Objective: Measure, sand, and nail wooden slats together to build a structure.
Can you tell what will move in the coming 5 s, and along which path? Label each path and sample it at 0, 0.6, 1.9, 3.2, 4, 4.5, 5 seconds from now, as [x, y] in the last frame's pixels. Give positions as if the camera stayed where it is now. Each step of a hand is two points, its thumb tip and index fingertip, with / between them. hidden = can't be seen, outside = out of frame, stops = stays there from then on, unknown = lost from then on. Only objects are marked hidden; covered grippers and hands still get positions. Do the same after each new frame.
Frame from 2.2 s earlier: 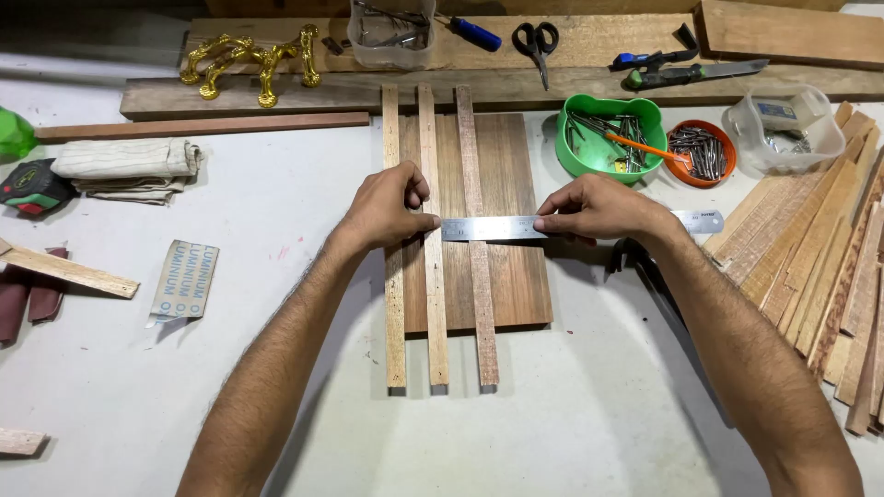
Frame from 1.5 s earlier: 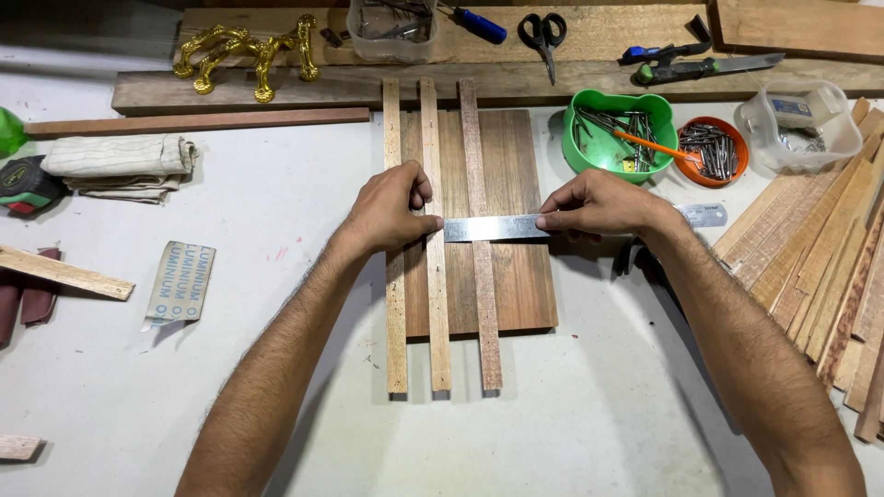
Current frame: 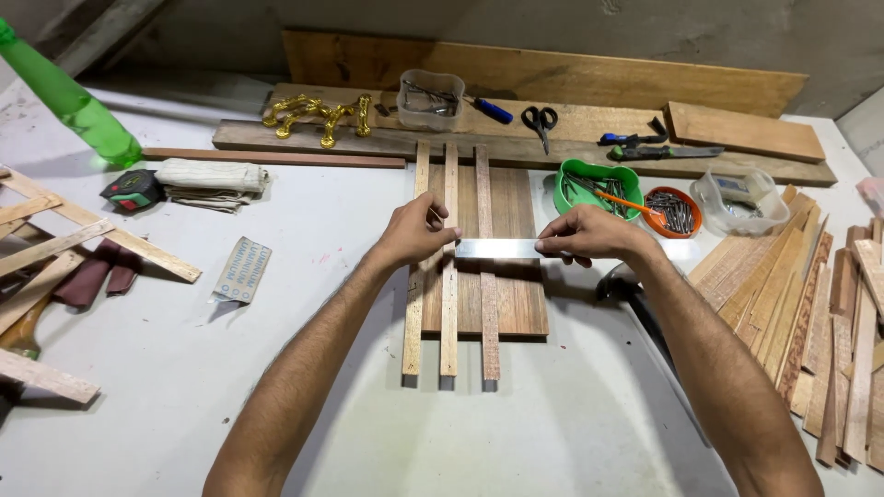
steel ruler: [532, 248] [428, 175] [290, 265] [236, 270] stops
left hand: [459, 231]/[443, 218] [339, 219]/[318, 198] [172, 302]/[142, 275] [464, 281]/[466, 248] [472, 236]/[491, 221] [601, 212]/[616, 201] [606, 193]/[622, 189]
right hand: [539, 248]/[540, 253] [429, 257]/[419, 219] [259, 275]/[252, 254] [482, 272]/[481, 226] [540, 253]/[537, 226] [680, 238]/[680, 231] [635, 212]/[647, 214]

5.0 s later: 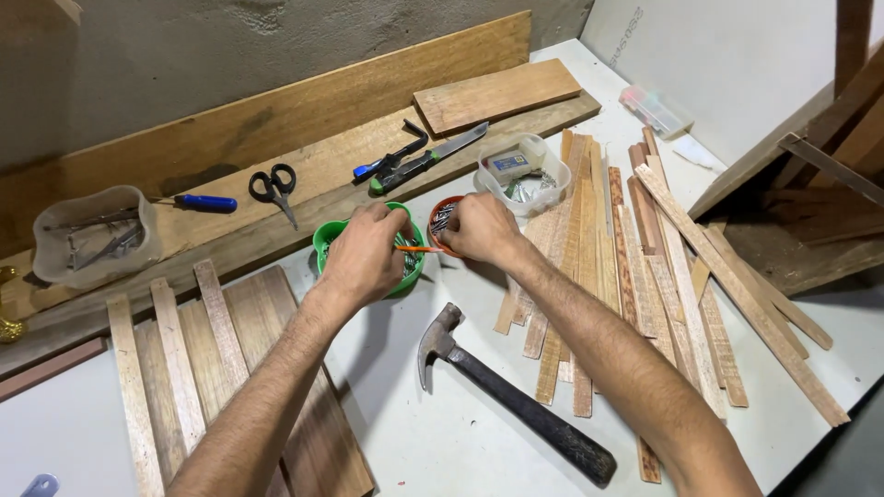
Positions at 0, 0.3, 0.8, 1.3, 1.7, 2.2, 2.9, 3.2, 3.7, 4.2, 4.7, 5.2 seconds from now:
claw hammer with black handle: [514, 398] [514, 398] [514, 398] [514, 398] [516, 393] [465, 382] [374, 351] [365, 350] [362, 345] [291, 314] [296, 318] [325, 330]
small metal nail: hidden hidden [445, 232] [457, 278] [367, 304] [181, 320] [235, 299] [249, 298] [246, 298] stops
left hand: [390, 249]/[405, 237] [390, 257]/[400, 243] [428, 257]/[423, 234] [441, 284]/[449, 277] [358, 302]/[363, 294] [174, 317]/[178, 318] [237, 308]/[235, 307] [253, 304]/[248, 302] [250, 305]/[245, 306] [250, 305]/[244, 307] [246, 308]/[241, 310] [244, 311]/[240, 308]
right hand: [444, 237]/[457, 232] [449, 234]/[454, 234] [457, 233]/[451, 230] [477, 316]/[481, 288] [471, 383]/[481, 356] [430, 332]/[423, 346] [330, 328]/[334, 330] [326, 333]/[332, 336] [324, 327]/[328, 328] [248, 302]/[258, 283] [247, 301]/[262, 290] [274, 312]/[290, 307]

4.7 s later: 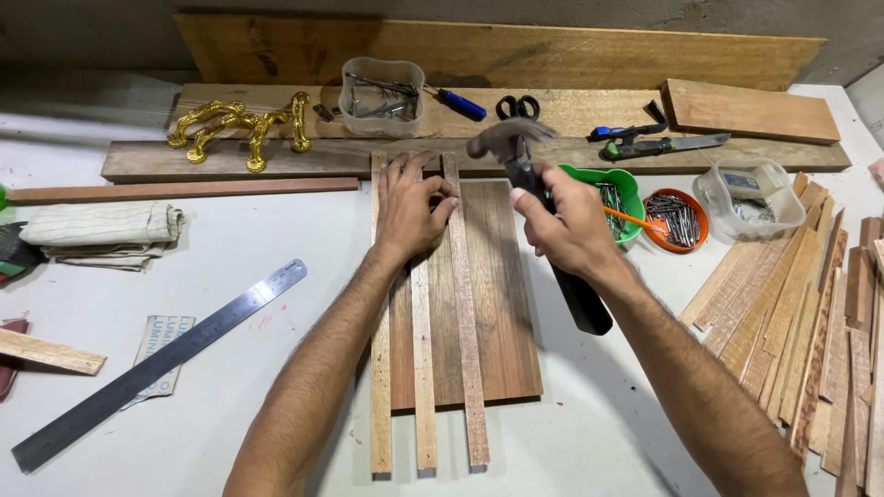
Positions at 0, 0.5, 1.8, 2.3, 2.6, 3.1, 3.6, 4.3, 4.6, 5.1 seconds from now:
claw hammer with black handle: [550, 228] [545, 251] [538, 258] [539, 242] [556, 267] [641, 304] [638, 333] stops
left hand: [456, 203]/[448, 204] [452, 205]/[447, 201] [466, 242]/[444, 165] [468, 243]/[448, 167] [468, 246]/[448, 171] [464, 248]/[455, 210] [455, 261]/[438, 218] [568, 334]/[570, 309] [620, 327]/[625, 321] [648, 238]/[651, 231]
right hand: [516, 194]/[520, 190] [509, 215]/[514, 218] [493, 222]/[498, 207] [505, 204]/[511, 206] [516, 221]/[520, 225] [590, 294]/[590, 268] [592, 330]/[596, 303] [618, 380]/[624, 355] [679, 389]/[688, 372] [695, 273]/[701, 271]

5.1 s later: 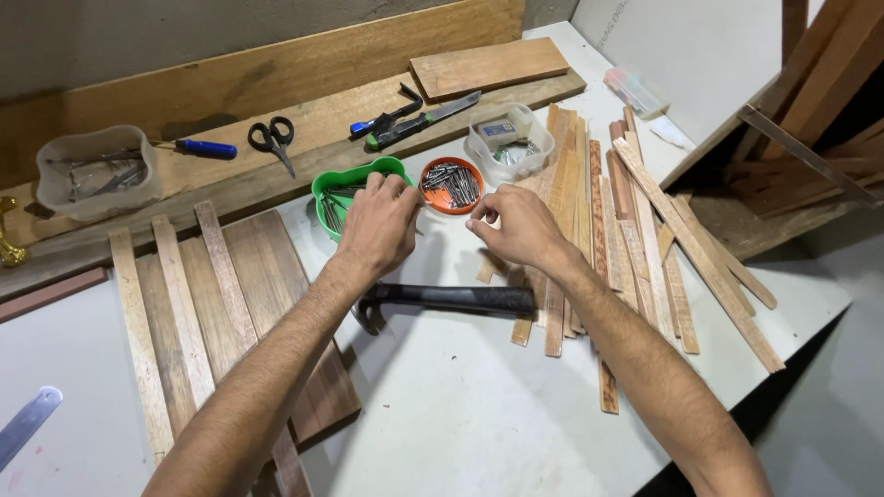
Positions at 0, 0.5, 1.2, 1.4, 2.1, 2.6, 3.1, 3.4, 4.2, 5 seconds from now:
steel ruler: [22, 428] [22, 428] [22, 428] [22, 428] [22, 428] [22, 428] [88, 467] [77, 471] outside outside
piece of sandpaper: outside outside outside outside outside outside outside outside [56, 360] [218, 347]
left hand: [415, 212]/[417, 205] [392, 181]/[406, 157] [337, 212]/[330, 202] [286, 232]/[278, 225] outside outside outside outside outside [206, 410]/[155, 356]
right hand: [471, 226]/[479, 222] [462, 188]/[467, 166] [424, 204]/[425, 193] [376, 228]/[368, 221] [100, 392]/[108, 372] outside/[6, 486] outside outside [110, 387]/[89, 350] [234, 328]/[199, 285]

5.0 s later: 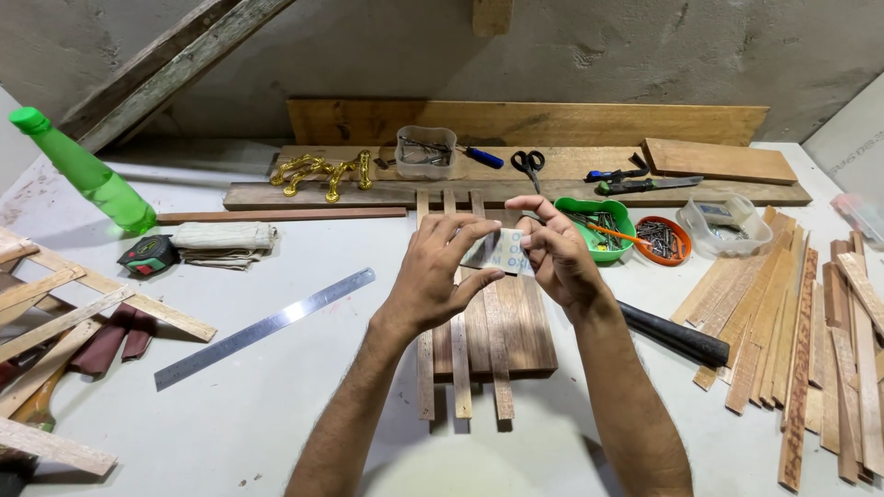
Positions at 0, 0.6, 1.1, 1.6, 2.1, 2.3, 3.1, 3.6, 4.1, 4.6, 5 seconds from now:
piece of sandpaper: [500, 250] [479, 222] [472, 224] [467, 223] [471, 227] [471, 227] [475, 237] [474, 242] [473, 257] [468, 257] [492, 230]
left hand: [503, 275]/[496, 228] [493, 241]/[470, 203] [464, 220]/[469, 218] [455, 216]/[461, 210] [463, 222]/[470, 217] [465, 222]/[470, 218] [469, 232]/[474, 232] [468, 235]/[462, 231] [475, 242]/[476, 248] [456, 229]/[444, 248] [479, 238]/[487, 230]
right hand: [525, 238]/[513, 205] [518, 228]/[516, 211] [515, 222]/[517, 211] [499, 229]/[497, 217] [496, 229]/[496, 215] [497, 228]/[497, 215] [500, 231]/[502, 210] [495, 237]/[497, 236] [500, 240]/[498, 239] [494, 245]/[492, 246] [529, 222]/[526, 211]

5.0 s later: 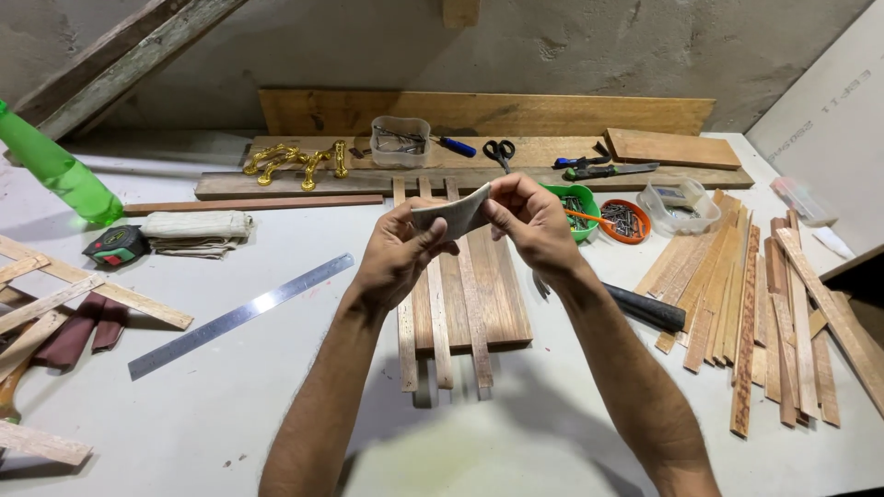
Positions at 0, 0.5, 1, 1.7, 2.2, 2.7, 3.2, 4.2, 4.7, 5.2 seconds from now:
piece of sandpaper: [454, 215] [474, 267] [474, 299] [469, 255] [468, 261] [459, 211] [468, 278] [466, 251] [460, 241] [463, 216]
left hand: [441, 222]/[448, 214] [472, 276]/[470, 268] [448, 308]/[456, 308] [453, 263]/[456, 257] [447, 277]/[460, 257] [446, 224]/[447, 225] [449, 298]/[448, 299] [450, 269]/[452, 267] [443, 257]/[446, 249] [445, 232]/[447, 226]
right hand: [488, 207]/[486, 196] [496, 272]/[485, 260] [494, 308]/[475, 293] [496, 268]/[475, 257] [489, 283]/[474, 260] [481, 224]/[462, 212] [493, 296]/[476, 276] [494, 273]/[474, 251] [485, 259]/[466, 240] [488, 232]/[471, 217]

